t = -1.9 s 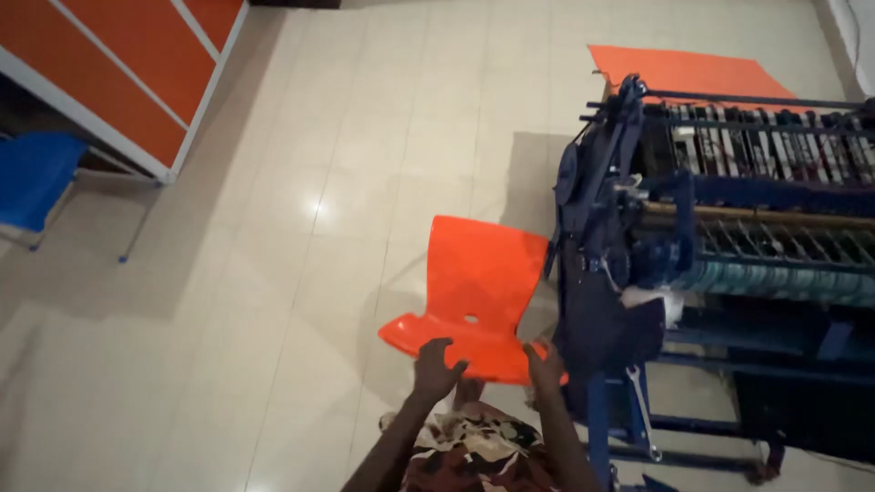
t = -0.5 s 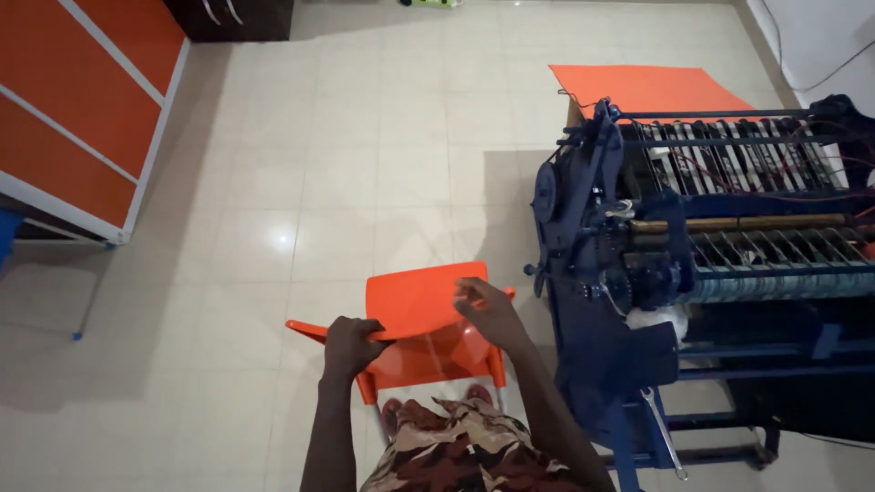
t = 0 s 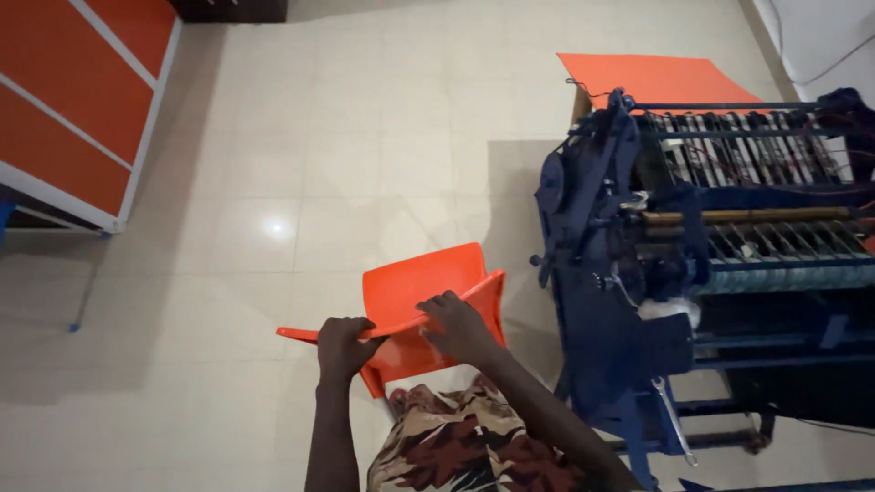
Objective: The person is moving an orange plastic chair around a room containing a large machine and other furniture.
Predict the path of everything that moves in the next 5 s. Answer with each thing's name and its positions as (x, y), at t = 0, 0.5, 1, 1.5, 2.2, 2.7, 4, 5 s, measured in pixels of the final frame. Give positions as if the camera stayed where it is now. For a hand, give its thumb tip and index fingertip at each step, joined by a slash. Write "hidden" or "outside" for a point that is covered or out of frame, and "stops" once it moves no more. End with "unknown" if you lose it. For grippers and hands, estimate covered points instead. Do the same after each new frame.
orange plastic chair: (424, 312) (399, 306) (400, 277) (409, 245) (320, 126) (251, 30) outside outside
left hand: (388, 335)/(372, 327) (371, 327)/(354, 320) (379, 314)/(364, 302) (378, 263)/(366, 256) (300, 176)/(292, 167) (244, 68)/(227, 60) outside outside
right hand: (422, 333)/(420, 305) (398, 323)/(396, 300) (415, 292)/(425, 253) (439, 238)/(437, 231) (360, 136)/(354, 124) (293, 43)/(291, 27) outside outside

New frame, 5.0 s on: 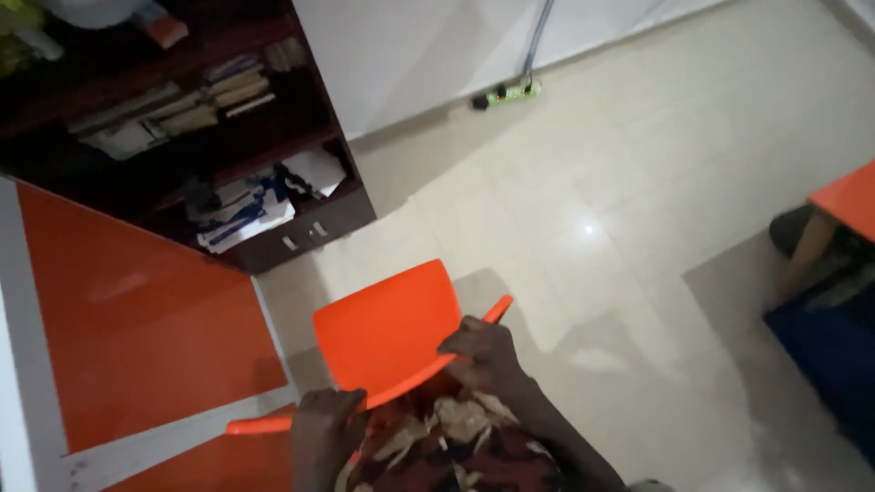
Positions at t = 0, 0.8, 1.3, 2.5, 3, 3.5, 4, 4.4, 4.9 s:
orange plastic chair: (391, 344) (322, 349) (316, 340) (320, 334) (321, 333) (323, 337) (321, 339) (322, 338) (329, 344)
left hand: (362, 413)/(360, 396) (299, 423)/(295, 409) (296, 410)/(298, 392) (296, 405)/(301, 387) (302, 403)/(305, 386) (304, 411)/(308, 396) (304, 414)/(305, 396) (306, 411)/(309, 395) (316, 424)/(322, 405)
right hand: (444, 364)/(443, 349) (359, 378)/(357, 363) (350, 360)/(353, 345) (357, 352)/(356, 340) (362, 352)/(360, 340) (361, 361)/(362, 348) (357, 362)/(357, 350) (360, 365)/(360, 351) (372, 375)/(369, 363)

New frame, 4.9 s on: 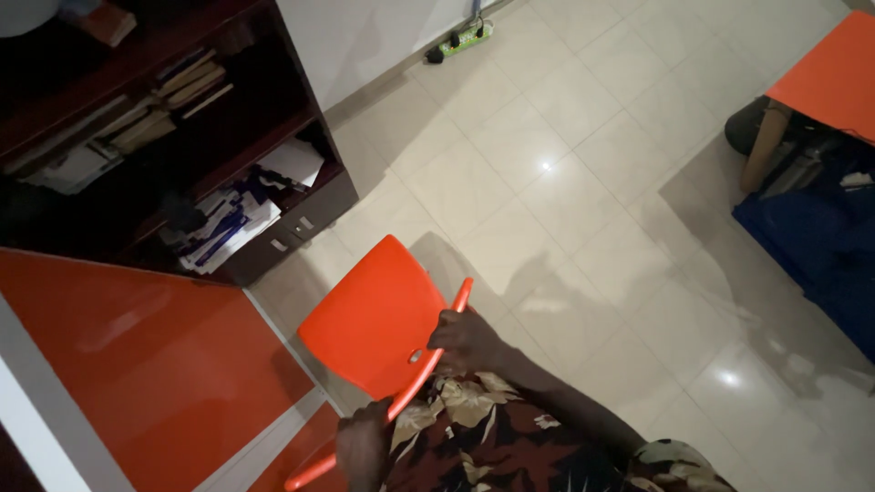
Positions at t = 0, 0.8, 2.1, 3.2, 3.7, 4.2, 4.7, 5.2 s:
orange plastic chair: (381, 336) (359, 326) (316, 322) stops
left hand: (391, 415)/(391, 396) (387, 413)/(385, 393) (402, 420)/(360, 401) (490, 397)/(474, 370) (575, 424)/(560, 378) (602, 384)/(590, 343) (693, 299)/(694, 255) (760, 301)/(754, 259)
right hand: (440, 355)/(434, 344) (438, 367)/(427, 353) (431, 388)/(416, 346) (484, 405)/(470, 374) (583, 445)/(566, 404) (619, 412)/(605, 370) (693, 324)/(685, 279) (767, 309)/(751, 260)

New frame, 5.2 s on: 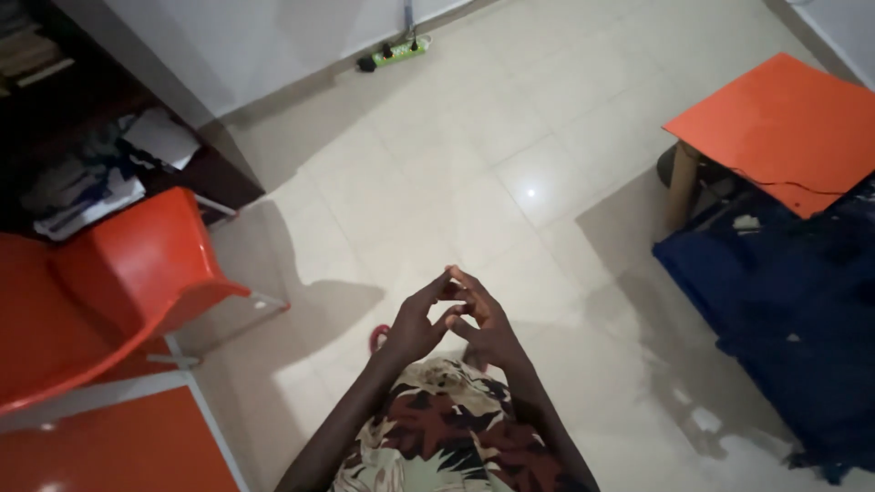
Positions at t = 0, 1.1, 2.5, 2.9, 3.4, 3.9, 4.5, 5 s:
left hand: (456, 310)/(452, 265) (603, 482)/(585, 426) outside outside outside outside outside outside
right hand: (448, 317)/(456, 267) outside/(590, 454) outside outside outside outside outside outside

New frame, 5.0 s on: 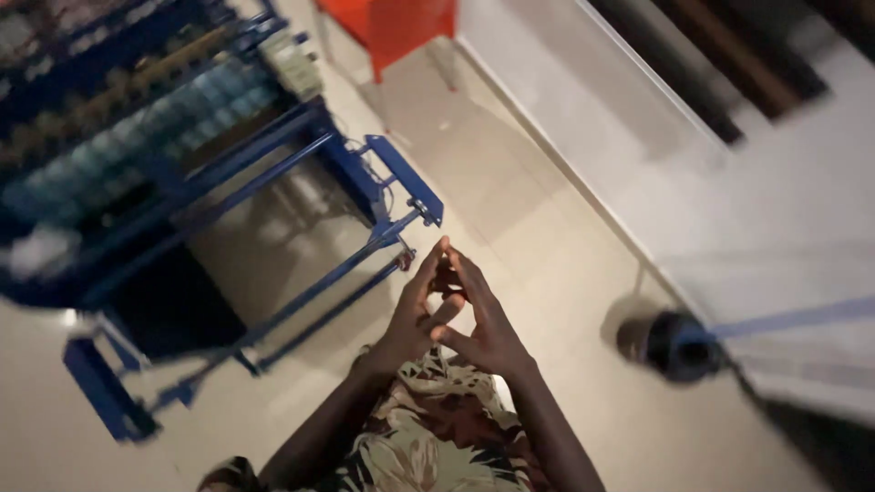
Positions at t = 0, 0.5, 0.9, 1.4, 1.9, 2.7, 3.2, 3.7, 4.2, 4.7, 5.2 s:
orange plastic chair: (396, 27) (396, 27) (396, 27) (396, 27) (396, 27) (415, 36) (410, 14) outside outside outside outside
left hand: (457, 303)/(446, 238) (495, 120)/(464, 86) (515, 39)/(490, 5) outside (474, 4)/outside (429, 27)/(421, 24) outside outside outside outside outside
right hand: (429, 336)/(449, 255) (490, 158)/(475, 93) (510, 43)/(492, 7) outside outside outside outside outside outside outside outside

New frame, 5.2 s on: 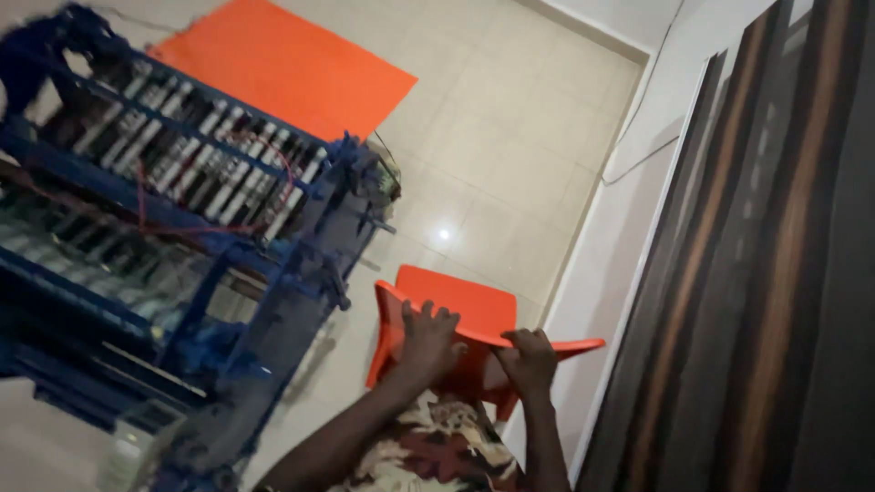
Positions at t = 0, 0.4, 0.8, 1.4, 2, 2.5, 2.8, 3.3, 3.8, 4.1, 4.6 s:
orange plastic chair: (462, 331) (470, 329) (476, 320) (519, 251) (540, 152) (547, 68) (556, 26) outside outside outside outside
left hand: (460, 348)/(453, 314) (460, 338)/(458, 315) (457, 331)/(461, 326) (510, 287)/(516, 273) (531, 175)/(534, 165) (538, 90)/(543, 80) (557, 41)/(559, 32) outside outside outside outside
right hand: (499, 350)/(505, 339) (508, 347)/(506, 333) (516, 347)/(514, 333) (568, 294)/(570, 280) (581, 182)/(582, 167) (594, 90)/(591, 76) (606, 40)/(603, 26) outside outside outside outside

